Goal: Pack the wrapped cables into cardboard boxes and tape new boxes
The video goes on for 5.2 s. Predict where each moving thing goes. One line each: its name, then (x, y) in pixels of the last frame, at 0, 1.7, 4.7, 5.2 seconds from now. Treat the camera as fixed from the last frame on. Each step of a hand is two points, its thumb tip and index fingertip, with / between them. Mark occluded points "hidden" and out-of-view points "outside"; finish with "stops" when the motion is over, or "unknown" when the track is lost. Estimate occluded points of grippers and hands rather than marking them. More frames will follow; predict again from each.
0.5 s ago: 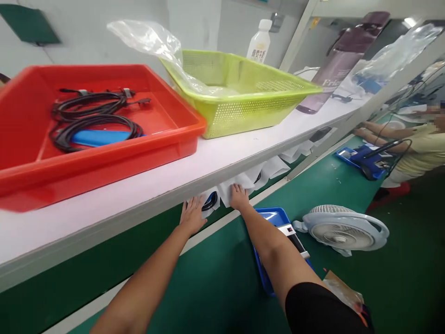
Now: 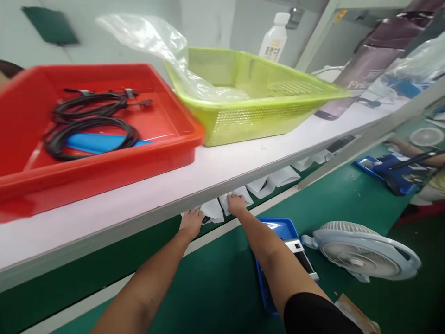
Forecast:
black cable in white sleeve: (207, 212) outside hidden hidden
black cable in white sleeve: (262, 186) hidden (232, 193) (195, 218)
left hand: (194, 225)/(201, 217) outside (167, 318)/(170, 293) (196, 239)/(192, 226)

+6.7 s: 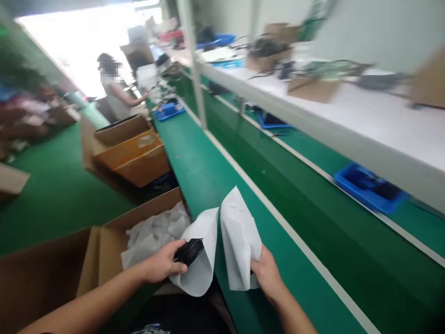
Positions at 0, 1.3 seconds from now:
black cable in white sleeve: (197, 252) (194, 206)
black cable in white sleeve: (239, 238) (199, 230)
left hand: (188, 274)/(194, 252) (192, 222)/(197, 219)
right hand: (240, 258)/(241, 242) (188, 249)/(193, 241)

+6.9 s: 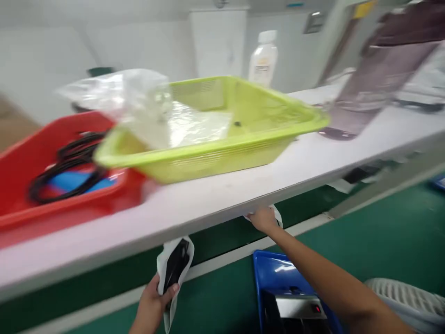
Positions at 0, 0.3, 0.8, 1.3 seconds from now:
black cable in white sleeve: (175, 269) outside hidden outside
black cable in white sleeve: hidden (161, 326) hidden outside

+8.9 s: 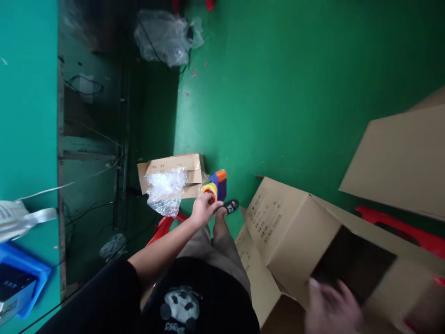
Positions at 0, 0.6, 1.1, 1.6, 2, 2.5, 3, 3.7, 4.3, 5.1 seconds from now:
blue and orange tape dispenser: (214, 186) outside outside outside outside outside outside outside outside (269, 272)
scrap of clear tape: hidden (294, 333) hidden hidden hidden hidden hidden outside hidden hidden
left hand: (221, 202)/(213, 206) outside unknown
right hand: (297, 277)/(322, 270) outside outside outside outside unknown

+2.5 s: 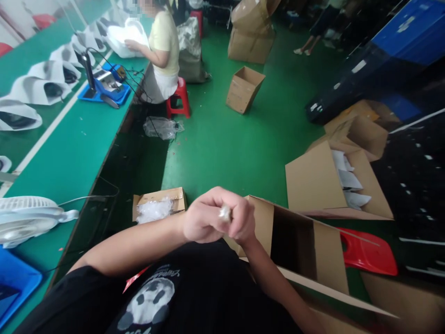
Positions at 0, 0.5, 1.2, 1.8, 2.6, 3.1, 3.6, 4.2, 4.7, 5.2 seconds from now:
blue and orange tape dispenser: (228, 220) (221, 225) (236, 213) (244, 212) (221, 205) (217, 204) (222, 213) (219, 210) (222, 210) (225, 211)
scrap of clear tape: (225, 213) (220, 197) (217, 216) (235, 273) (218, 212) (157, 202) (153, 208) (154, 212) hidden hidden
left hand: (238, 239)/(231, 242) (221, 186)/(213, 187) (211, 223)/(218, 211) (222, 253)/(224, 269) (206, 209)/(208, 216) (165, 203)/(163, 208) (159, 205)/(150, 211) (151, 204)/(151, 204) (155, 209)/(152, 217) (152, 208)/(158, 214)

